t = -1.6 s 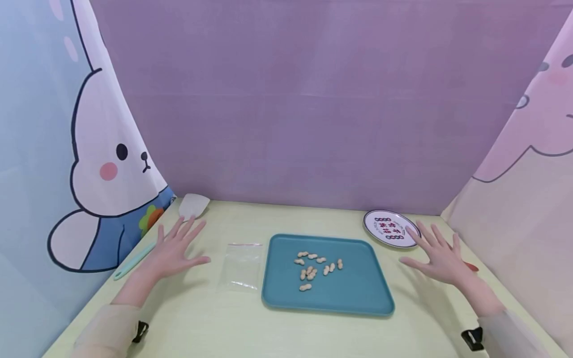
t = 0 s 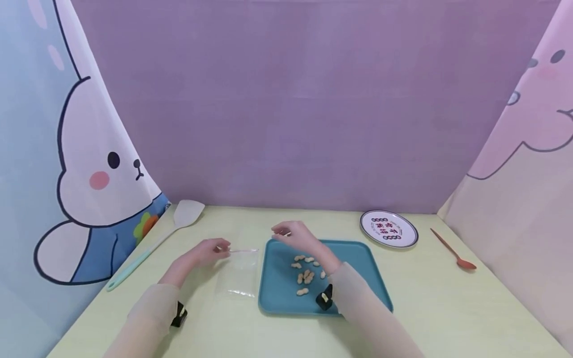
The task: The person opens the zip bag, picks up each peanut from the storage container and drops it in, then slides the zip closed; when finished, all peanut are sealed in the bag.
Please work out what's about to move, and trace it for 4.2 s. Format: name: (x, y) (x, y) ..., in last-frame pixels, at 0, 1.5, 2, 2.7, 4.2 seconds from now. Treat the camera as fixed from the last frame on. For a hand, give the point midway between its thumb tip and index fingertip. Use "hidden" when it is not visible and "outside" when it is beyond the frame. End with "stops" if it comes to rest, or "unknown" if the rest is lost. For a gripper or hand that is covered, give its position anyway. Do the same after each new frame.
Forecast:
clear zip bag: (238, 272) (228, 273) (234, 260) (244, 252) (252, 248)
left hand: (227, 250) (240, 236) stops
right hand: (270, 233) (248, 253) (251, 246) (248, 245) (261, 236)

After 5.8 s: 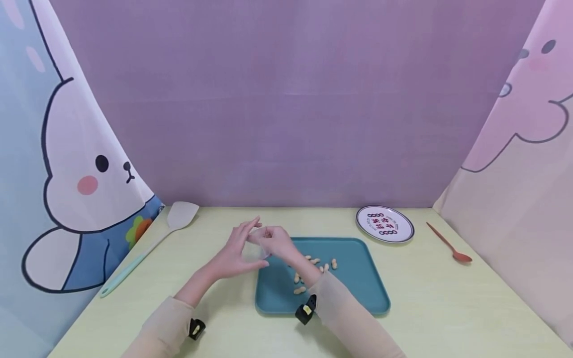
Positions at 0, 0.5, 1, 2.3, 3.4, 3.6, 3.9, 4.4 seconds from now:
left hand: (263, 242) (256, 240) (255, 237) (252, 243) stops
right hand: (252, 239) (253, 238) (258, 235) (256, 244) (258, 246) (259, 245) (268, 242) (307, 237)

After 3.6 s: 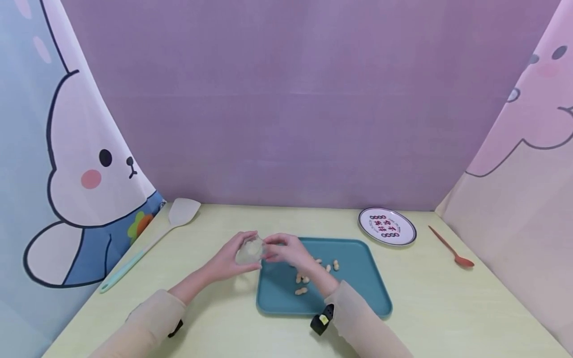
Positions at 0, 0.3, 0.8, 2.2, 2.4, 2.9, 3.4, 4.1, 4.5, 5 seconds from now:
peanut in shell: (336, 265) (336, 265) (336, 265) (334, 267) (332, 268) (335, 267) (336, 270) (334, 249) (319, 241) (293, 235)
right hand: (261, 245) (271, 242) (310, 238) (335, 267) (333, 269) (335, 266) (336, 269) (333, 251) (320, 243) (294, 236)

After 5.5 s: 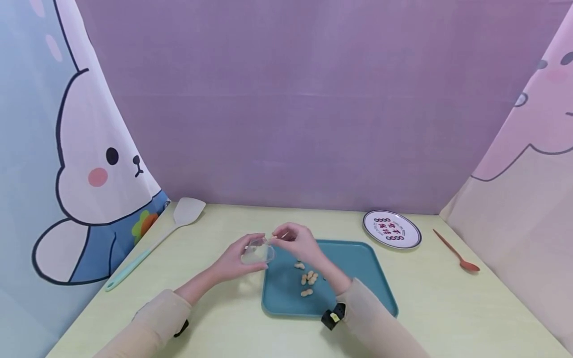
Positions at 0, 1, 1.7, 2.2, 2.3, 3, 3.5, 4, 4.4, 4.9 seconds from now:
peanut in shell: (331, 270) (331, 270) (331, 270) (331, 270) (331, 270) (331, 270) (336, 262) (336, 259) (327, 250) (301, 242)
right hand: (270, 239) (276, 238) (313, 250) (331, 261) (332, 263) (328, 272) (334, 262) (334, 259) (325, 252) (300, 245)

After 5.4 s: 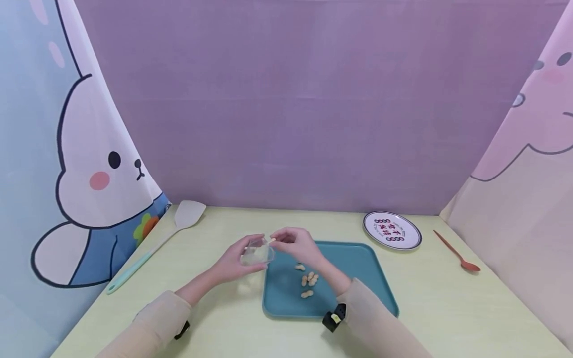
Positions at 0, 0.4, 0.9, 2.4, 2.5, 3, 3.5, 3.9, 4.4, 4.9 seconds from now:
peanut in shell: (270, 241) (261, 252) hidden hidden hidden hidden hidden hidden hidden hidden
peanut in shell: (327, 275) (327, 275) (327, 275) (327, 275) (327, 275) (327, 279) (327, 270) (321, 257) (300, 245) (272, 242)
right hand: (269, 242) (260, 243) (264, 242) (324, 264) (326, 267) (325, 278) (324, 272) (318, 260) (298, 246) (272, 241)

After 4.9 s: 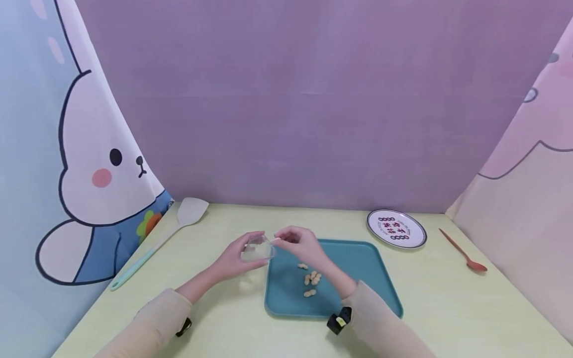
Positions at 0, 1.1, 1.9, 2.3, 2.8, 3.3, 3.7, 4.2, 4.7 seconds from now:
peanut in shell: (324, 263) (324, 263) (324, 263) (324, 263) (324, 263) (323, 266) (324, 262) (319, 254) (298, 246)
right hand: (272, 240) (268, 240) (309, 245) (316, 254) (322, 264) (324, 270) (325, 263) (317, 254) (298, 245)

